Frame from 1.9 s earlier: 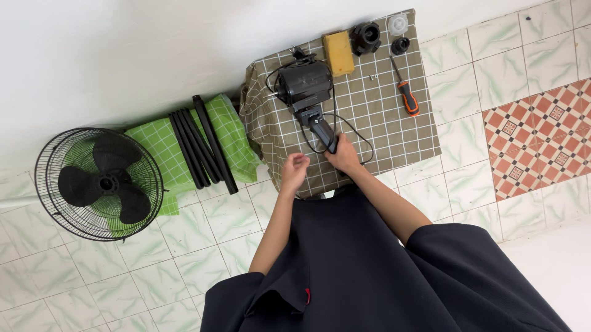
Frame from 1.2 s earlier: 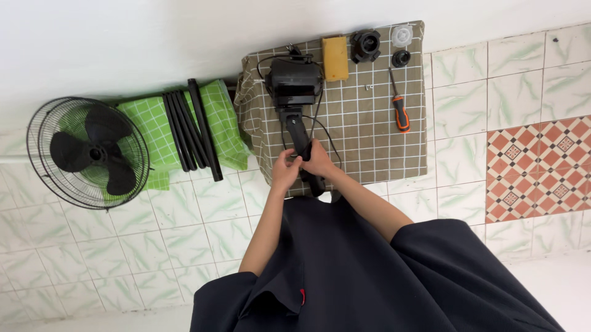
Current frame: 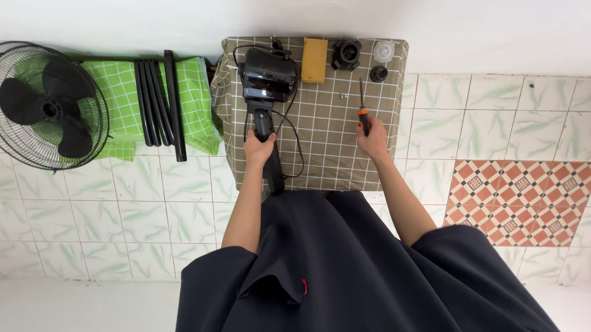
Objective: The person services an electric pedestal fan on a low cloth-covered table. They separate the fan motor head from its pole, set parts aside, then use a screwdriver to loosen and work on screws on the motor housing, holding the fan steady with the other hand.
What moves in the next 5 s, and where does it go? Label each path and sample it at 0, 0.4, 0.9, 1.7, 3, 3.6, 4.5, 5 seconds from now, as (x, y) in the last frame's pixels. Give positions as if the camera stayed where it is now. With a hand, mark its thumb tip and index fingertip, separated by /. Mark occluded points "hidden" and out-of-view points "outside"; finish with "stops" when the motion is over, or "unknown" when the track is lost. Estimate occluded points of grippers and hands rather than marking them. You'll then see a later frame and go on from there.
black fan motor head with neck and cord: (266, 87) (261, 85) (259, 97) (269, 118) (262, 176) (260, 147) (279, 161) (283, 163)
orange and black screwdriver: (364, 114) (326, 149) (294, 167) (287, 184) (280, 228) (259, 201) (251, 201) (261, 210)
left hand: (276, 131)/(260, 126) (273, 115)/(264, 113) (269, 133)/(254, 120) (265, 158)/(248, 143) (257, 212)/(240, 197) (245, 183)/(234, 160) (252, 187)/(248, 163) (257, 194)/(255, 166)
right hand: (353, 124)/(363, 116) (317, 161)/(319, 153) (292, 177)/(291, 173) (276, 206)/(276, 206) (278, 252)/(267, 258) (255, 237)/(256, 223) (231, 241)/(243, 236) (237, 255)/(252, 252)

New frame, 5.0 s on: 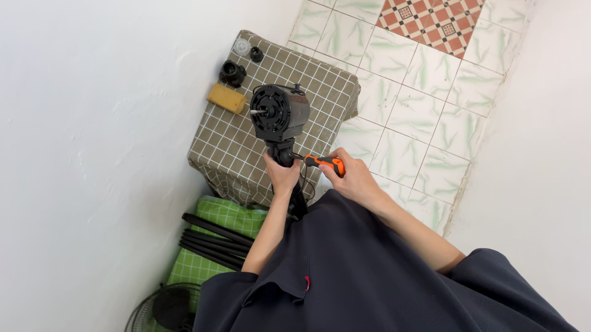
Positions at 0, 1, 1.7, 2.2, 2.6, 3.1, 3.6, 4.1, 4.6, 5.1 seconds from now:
black fan motor head with neck and cord: (280, 124) (273, 108) (276, 119) (278, 127) (273, 135) (266, 135) (251, 129) (246, 125) (241, 126) (245, 134)
orange and black screwdriver: (316, 161) (319, 126) (328, 125) (330, 127) (326, 131) (321, 134) (304, 140) (295, 149) (278, 155) (279, 170)
left hand: (298, 155)/(276, 149) (299, 136)/(280, 139) (305, 140)/(288, 147) (309, 146)/(294, 155) (307, 151)/(290, 161) (299, 152)/(283, 161) (284, 152)/(264, 158) (276, 151)/(258, 157) (266, 157)/(247, 159) (265, 168)/(246, 165)
right hand: (323, 167)/(329, 159) (331, 128)/(335, 112) (341, 125)/(337, 108) (346, 129)/(339, 118) (338, 123)/(330, 107) (335, 131)/(332, 119) (319, 140)/(315, 125) (308, 154)/(310, 139) (292, 162)/(288, 140) (293, 175)/(296, 165)

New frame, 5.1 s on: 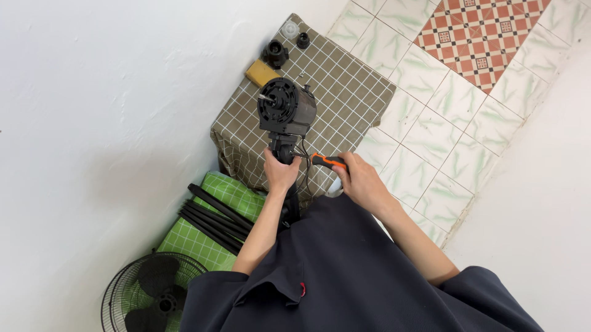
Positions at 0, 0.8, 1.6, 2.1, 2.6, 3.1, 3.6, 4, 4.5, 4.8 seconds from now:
black fan motor head with neck and cord: (285, 117) (283, 131) (286, 118) (304, 97) (318, 93) (318, 104) (318, 111) (312, 112) (303, 114) (292, 117)
orange and black screwdriver: (320, 160) (311, 170) (334, 145) (361, 124) (380, 113) (383, 112) (378, 123) (365, 134) (346, 145) (330, 153)
left hand: (298, 156)/(279, 148) (296, 168)/(279, 163) (309, 151)/(290, 151) (328, 131)/(307, 131) (344, 123)/(324, 127) (344, 131)/(326, 135) (341, 141)/(323, 144) (333, 146)/(313, 149) (319, 149)/(298, 145) (306, 154)/(287, 149)
right hand: (334, 168)/(338, 159) (320, 173)/(331, 167) (349, 143)/(353, 135) (379, 139)/(371, 124) (394, 114)/(392, 105) (399, 119)/(390, 88) (391, 128)/(383, 120) (375, 141)/(376, 118) (359, 152)/(362, 137) (344, 165)/(344, 148)

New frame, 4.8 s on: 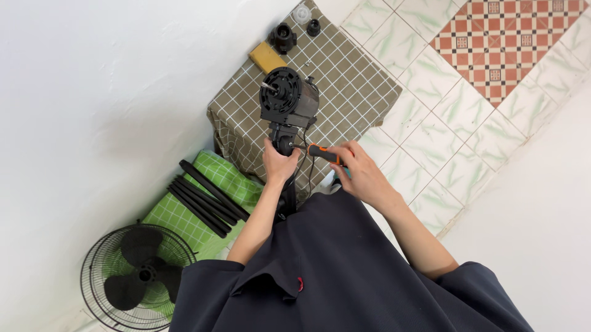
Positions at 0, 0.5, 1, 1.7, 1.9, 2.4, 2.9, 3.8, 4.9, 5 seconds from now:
black fan motor head with neck and cord: (288, 109) (280, 115) (276, 117) (286, 92) (292, 89) (298, 85) (301, 84) (288, 88) (283, 92) (281, 95)
orange and black screwdriver: (319, 152) (304, 161) (301, 160) (329, 125) (337, 116) (355, 101) (358, 95) (341, 111) (312, 130) (309, 133)
left hand: (297, 148)/(279, 140) (287, 154)/(270, 144) (285, 156)/(268, 148) (304, 128)/(284, 125) (312, 125)/(291, 125) (323, 116)/(302, 117) (327, 115)/(306, 117) (310, 123)/(291, 121) (292, 133)/(275, 123) (289, 136)/(273, 125)
right hand: (331, 167)/(333, 149) (315, 172)/(321, 159) (312, 165)/(321, 156) (345, 139)/(340, 120) (352, 119)/(354, 96) (370, 110)/(367, 89) (374, 91)/(373, 81) (356, 109)/(358, 102) (327, 132)/(335, 126) (324, 137)/(332, 128)

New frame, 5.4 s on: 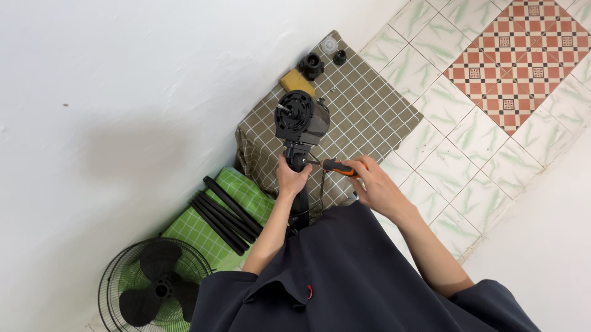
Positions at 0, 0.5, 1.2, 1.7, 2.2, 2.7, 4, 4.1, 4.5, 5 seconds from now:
black fan motor head with neck and cord: (301, 127) (290, 130) (297, 129) (311, 122) (317, 116) (322, 111) (308, 111) (305, 110) (298, 105) (287, 111)
orange and black screwdriver: (332, 166) (325, 167) (348, 156) (370, 143) (391, 132) (390, 122) (366, 122) (364, 123) (351, 124) (332, 134)
left hand: (310, 165)/(294, 155) (305, 166)/(287, 159) (320, 161)/(301, 160) (336, 153)/(317, 154) (344, 144)/(325, 146) (351, 139)/(331, 141) (334, 140)/(314, 142) (332, 141)/(312, 143) (321, 138)/(302, 139) (307, 145)/(287, 144)
right hand: (346, 183)/(344, 164) (338, 177)/(336, 161) (365, 162)/(359, 143) (387, 137)/(392, 131) (408, 139)/(402, 121) (406, 121)/(403, 108) (382, 122)/(383, 104) (379, 119)/(382, 108) (369, 132)/(361, 117) (350, 134)/(350, 114)

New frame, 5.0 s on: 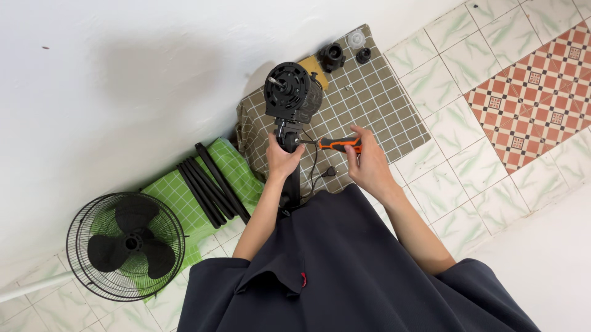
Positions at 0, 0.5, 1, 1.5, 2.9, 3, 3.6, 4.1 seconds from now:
black fan motor head with neck and cord: (291, 104) (279, 109) (284, 113) (287, 114) (319, 121) (322, 120) (323, 116) (326, 109)
orange and black screwdriver: (328, 144) (311, 156) (320, 157) (330, 155) (379, 156) (382, 154) (387, 150) (381, 141)
left hand: (302, 145)/(283, 137) (290, 150)/(272, 141) (295, 153)/(276, 146) (304, 153)/(283, 146) (340, 157)/(320, 155) (343, 156)/(322, 152) (345, 151)/(325, 150) (344, 146)/(324, 145)
right hand: (346, 149)/(352, 128) (325, 161)/(335, 146) (337, 164)/(343, 154) (346, 162)/(347, 150) (392, 167)/(397, 145) (394, 162)/(401, 139) (402, 159)/(403, 141) (396, 144)/(403, 132)

